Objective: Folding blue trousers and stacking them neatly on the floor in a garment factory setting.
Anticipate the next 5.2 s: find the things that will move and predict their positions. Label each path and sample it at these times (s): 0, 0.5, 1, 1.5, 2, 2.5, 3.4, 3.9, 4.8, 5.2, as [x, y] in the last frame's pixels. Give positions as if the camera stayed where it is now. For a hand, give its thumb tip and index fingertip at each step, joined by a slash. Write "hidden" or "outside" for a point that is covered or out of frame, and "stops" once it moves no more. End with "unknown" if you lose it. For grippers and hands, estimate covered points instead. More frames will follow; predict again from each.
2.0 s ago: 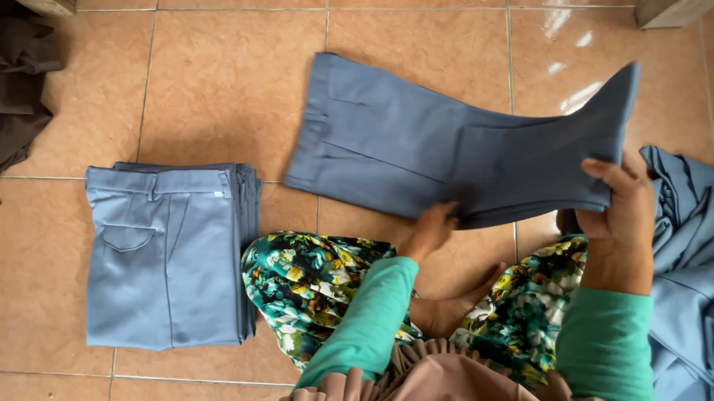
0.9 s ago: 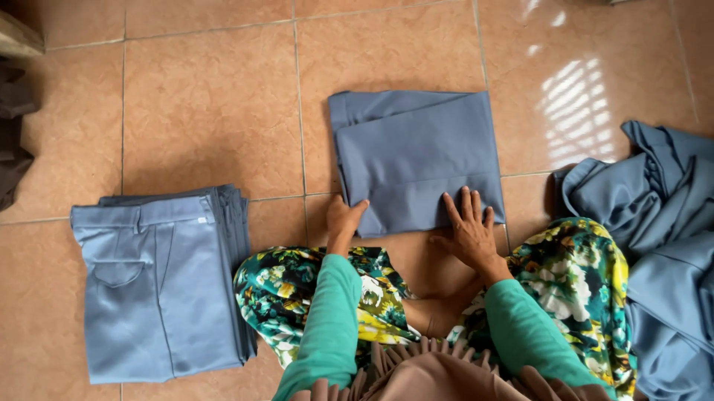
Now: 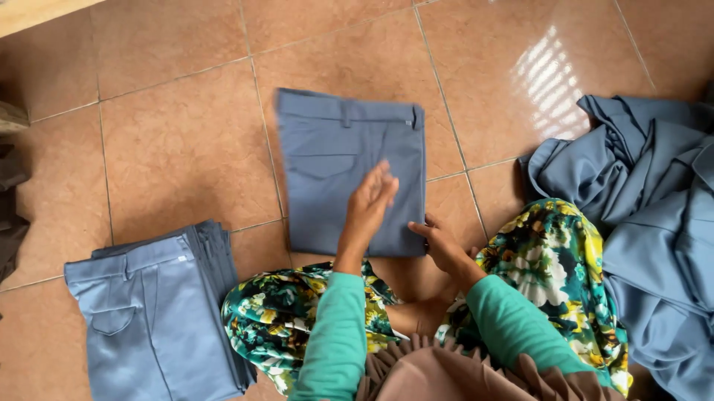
blue trousers: [353, 175] [360, 173] [362, 175] [362, 178] [362, 180] [378, 192] [98, 301] [156, 333] stops
left hand: [394, 185]/[385, 172] [387, 235]/[385, 246] [399, 234]/[399, 241] [401, 237]/[395, 239] [400, 242]/[390, 243] [394, 250]/[386, 253] outside/[106, 385] outside/[185, 399] [199, 300]/[158, 303] [241, 243]/[203, 234]
right hand: [408, 222]/[410, 213] [418, 239]/[427, 224] [425, 246]/[426, 238] [416, 239]/[421, 234] [424, 159]/[428, 160] [433, 175]/[458, 169] [122, 211]/[110, 180] [188, 266]/[178, 231] [198, 279]/[167, 260] [255, 231]/[234, 203]

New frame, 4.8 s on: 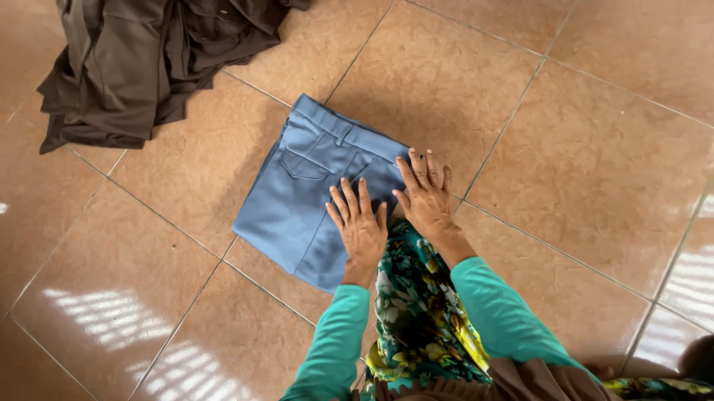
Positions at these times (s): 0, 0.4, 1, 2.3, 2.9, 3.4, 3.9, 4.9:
left hand: [383, 203]/[362, 181] [451, 191]/[440, 162] [524, 212]/[520, 182] outside outside outside outside outside
right hand: [395, 188]/[398, 158] [455, 190]/[470, 158] [542, 220]/[570, 194] outside outside outside outside outside

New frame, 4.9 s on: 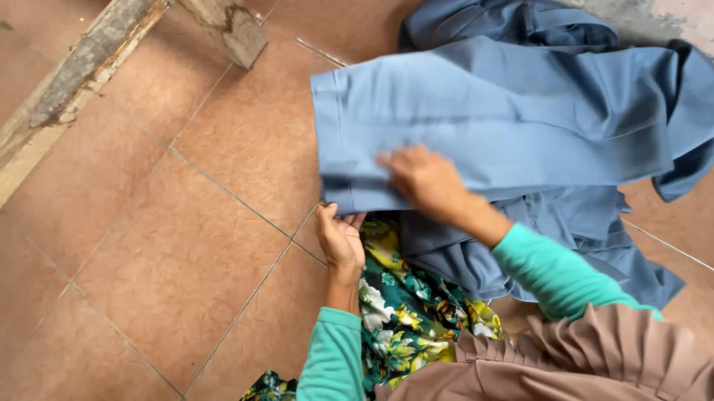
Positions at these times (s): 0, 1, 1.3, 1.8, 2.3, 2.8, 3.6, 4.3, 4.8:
blue trousers: [502, 123] [409, 144] [372, 149] [287, 202] [227, 250] [222, 258] [178, 317] [178, 307] [188, 288]
left hand: [334, 203]/[332, 203] [277, 239]/[250, 239] [268, 250]/[240, 250] [187, 317]/[164, 334] outside [191, 341]/[210, 349] [230, 318]/[211, 312] [203, 253]/[204, 241] [192, 241]/[192, 238]
right hand: [396, 176]/[386, 155] [383, 208]/[359, 188] [367, 201]/[340, 185] [271, 262]/[243, 248] [214, 329]/[189, 326] [234, 317]/[217, 317] [280, 242]/[287, 237] [304, 191]/[314, 179] [337, 194]/[344, 179]

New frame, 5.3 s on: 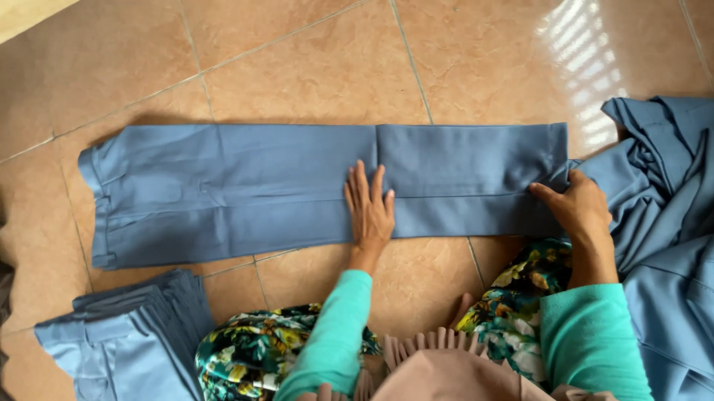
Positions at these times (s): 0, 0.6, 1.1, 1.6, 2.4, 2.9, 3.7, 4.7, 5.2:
blue trousers: [329, 187] [320, 240] [296, 214] [251, 238] [251, 238] [274, 232] [356, 244] [347, 223] [347, 223]
left hand: [390, 191]/[379, 167] [425, 311]/[422, 268] [324, 243]/[317, 241] [293, 255]/[267, 246] [329, 237]/[309, 215] [314, 240]/[308, 215] [397, 239]/[408, 224] [313, 248]/[291, 231] [307, 247]/[286, 229]
right hand: [532, 185]/[560, 187] [492, 221]/[497, 175] [314, 253]/[331, 215] [385, 234]/[388, 215] [362, 244]/[365, 217] [429, 253]/[461, 218] [382, 240]/[395, 206] [357, 235]/[348, 211] [406, 216]/[428, 190]

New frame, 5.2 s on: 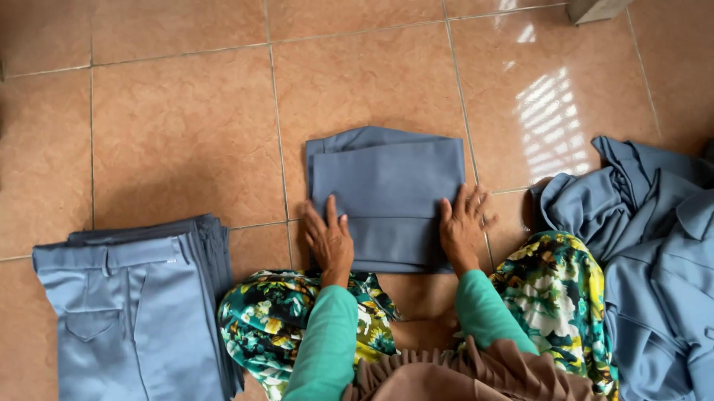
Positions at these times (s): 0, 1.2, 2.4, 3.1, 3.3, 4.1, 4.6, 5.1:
blue trousers: [387, 200] [377, 224] [392, 215] [149, 288] [105, 338] [141, 328] [129, 309] [129, 309]
left hand: [345, 218]/[330, 198] [347, 245]/[336, 241] [386, 257]/[369, 255] outside/[95, 383] outside [138, 396]/outside [155, 321]/[102, 325] [242, 253]/[196, 239]
right hand: [441, 202]/[461, 184] [430, 286]/[412, 240] [448, 220]/[439, 221] [206, 189]/[199, 150] [150, 250]/[166, 208] [186, 256]/[166, 222] [176, 278]/[146, 254] [264, 225]/[255, 194]

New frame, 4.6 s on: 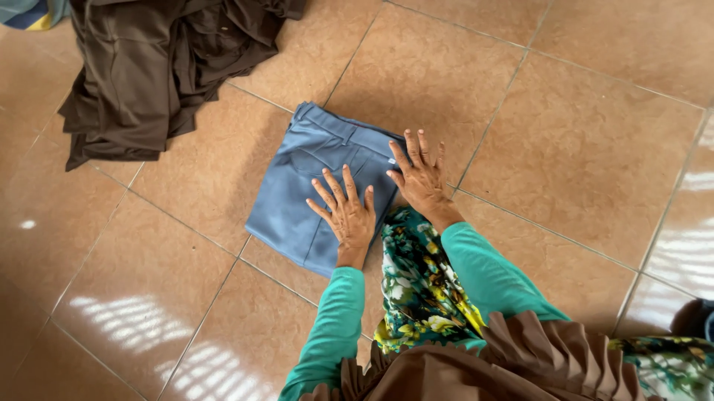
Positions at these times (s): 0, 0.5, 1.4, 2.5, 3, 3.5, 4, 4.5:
blue trousers: outside outside outside outside outside outside outside [696, 334]
left hand: [370, 186]/[345, 166] [454, 178]/[437, 149] [656, 242]/[654, 206] outside outside outside [645, 178]/[640, 182] [579, 184]/[544, 170]
right hand: [388, 169]/[391, 140] [462, 172]/[477, 145] [664, 244]/[702, 231] outside outside outside [649, 241]/[676, 219] [581, 269]/[607, 247]

